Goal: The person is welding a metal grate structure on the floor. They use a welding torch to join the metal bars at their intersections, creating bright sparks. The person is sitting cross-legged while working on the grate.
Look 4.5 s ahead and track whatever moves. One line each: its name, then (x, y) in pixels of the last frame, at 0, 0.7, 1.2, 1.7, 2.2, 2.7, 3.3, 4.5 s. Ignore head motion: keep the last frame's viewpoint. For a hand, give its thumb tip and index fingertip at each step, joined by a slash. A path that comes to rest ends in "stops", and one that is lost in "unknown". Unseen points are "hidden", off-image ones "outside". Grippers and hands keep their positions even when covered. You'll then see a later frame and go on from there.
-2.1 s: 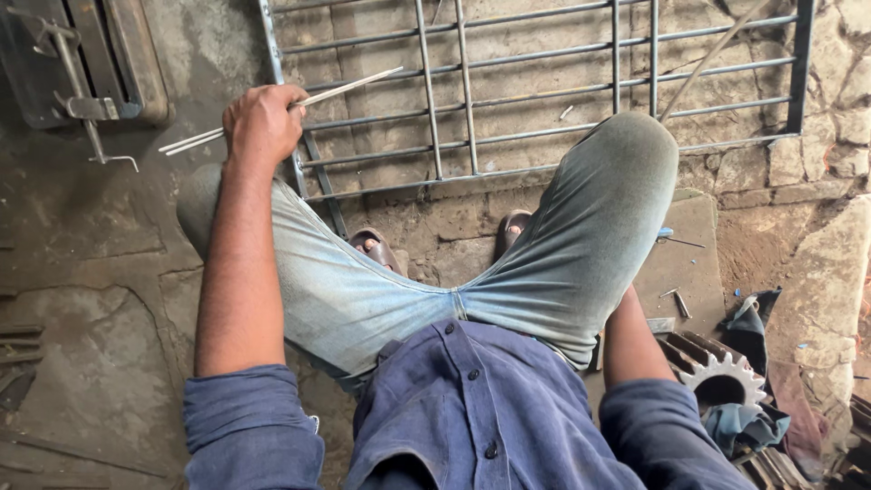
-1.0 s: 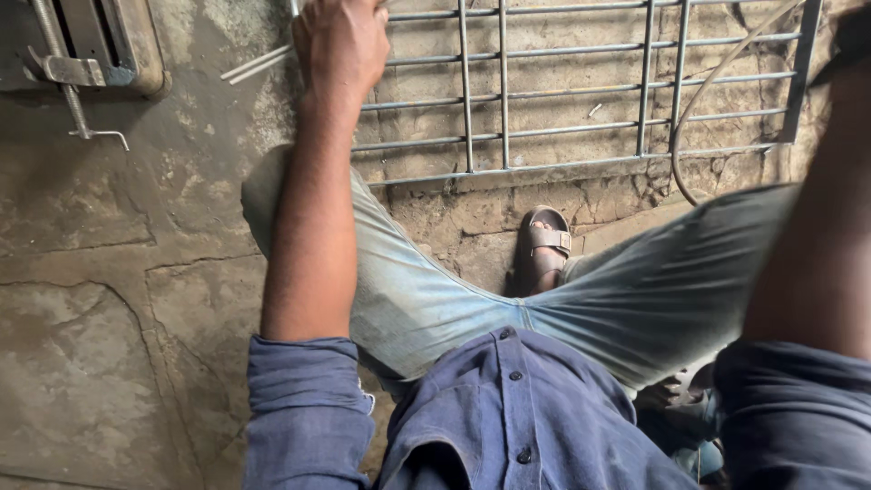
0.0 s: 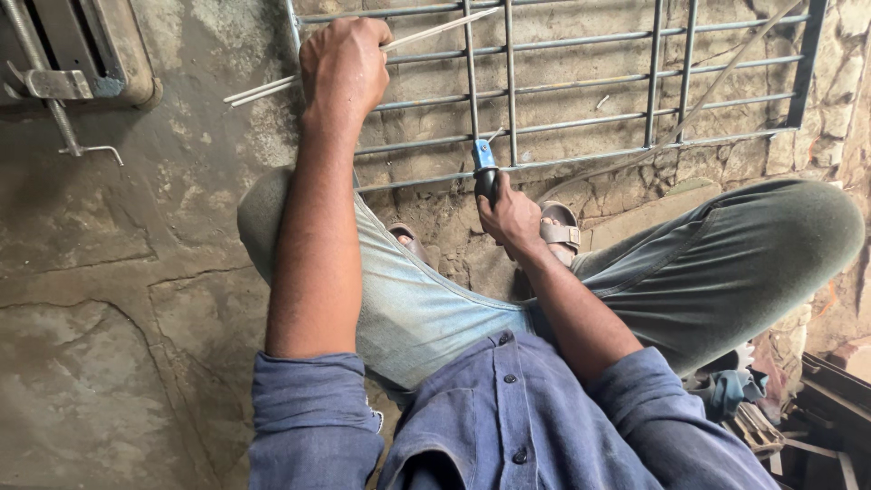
left hand: (379, 52)/(384, 42) (382, 57)/(387, 45) (379, 55)/(387, 46) (376, 58)/(387, 51) (370, 54)/(383, 60) (376, 57)/(390, 49) (371, 66)/(386, 58) (373, 65)/(387, 60)
right hand: (482, 194)/(502, 172) (490, 194)/(507, 174) (489, 195)/(506, 174) (490, 195)/(504, 176) (493, 187)/(505, 182) (498, 196)/(502, 180) (497, 204)/(508, 183) (493, 198)/(506, 178)

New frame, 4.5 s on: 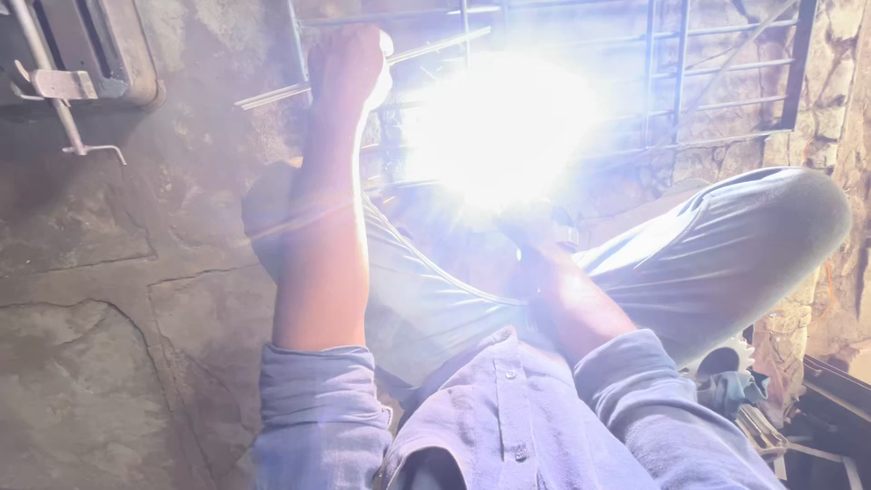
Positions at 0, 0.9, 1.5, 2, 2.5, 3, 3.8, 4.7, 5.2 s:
bunch of thin grey welding rods: (370, 64) (366, 65) (368, 66) (367, 68) (366, 67) (360, 67) (363, 66) (365, 75) (354, 80)
blue and black welding electrode holder: hidden (462, 183) (464, 181) (464, 179) (465, 178) (462, 179) (509, 163) (500, 178) (499, 175)
left hand: (373, 63)/(386, 59) (362, 62)/(374, 71) (366, 65)/(382, 61) (365, 66)/(379, 60) (365, 64)/(378, 63) (365, 63)/(378, 56) (367, 67)/(379, 59) (370, 80)/(379, 74) (365, 88)/(372, 81)
right hand: (492, 196)/(504, 176) (465, 196)/(470, 177) (470, 194)/(478, 176) (468, 193)/(475, 182) (468, 199)/(478, 175) (463, 190)/(467, 171) (512, 175)/(519, 149) (509, 187)/(504, 165) (506, 184)/(502, 161)

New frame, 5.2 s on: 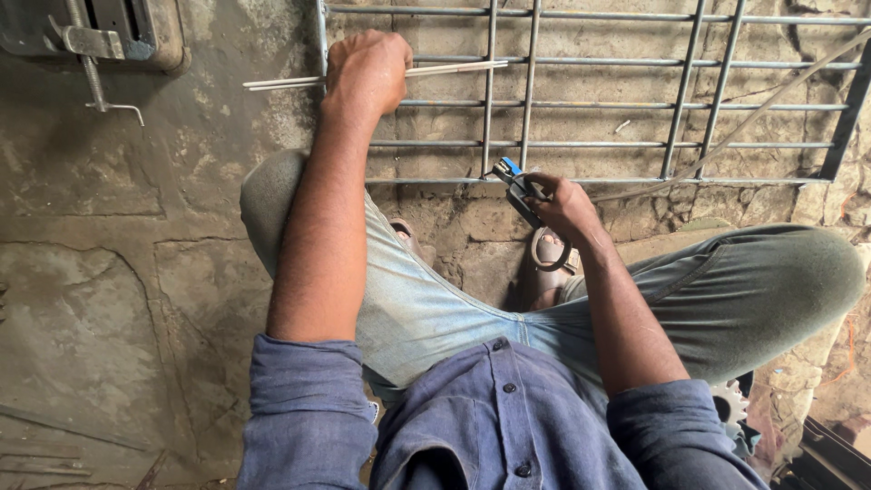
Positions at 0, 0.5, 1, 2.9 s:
bunch of thin grey welding rods: (381, 73) (379, 70) outside hidden
blue and black welding electrode holder: (520, 189) (518, 182) (478, 94) (468, 78)
left hand: (391, 83)/(399, 76) (390, 68)/(397, 66) outside unknown
right hand: (526, 200)/(525, 176) (523, 193)/(524, 166) (460, 88)/(445, 60) (459, 84)/(444, 44)

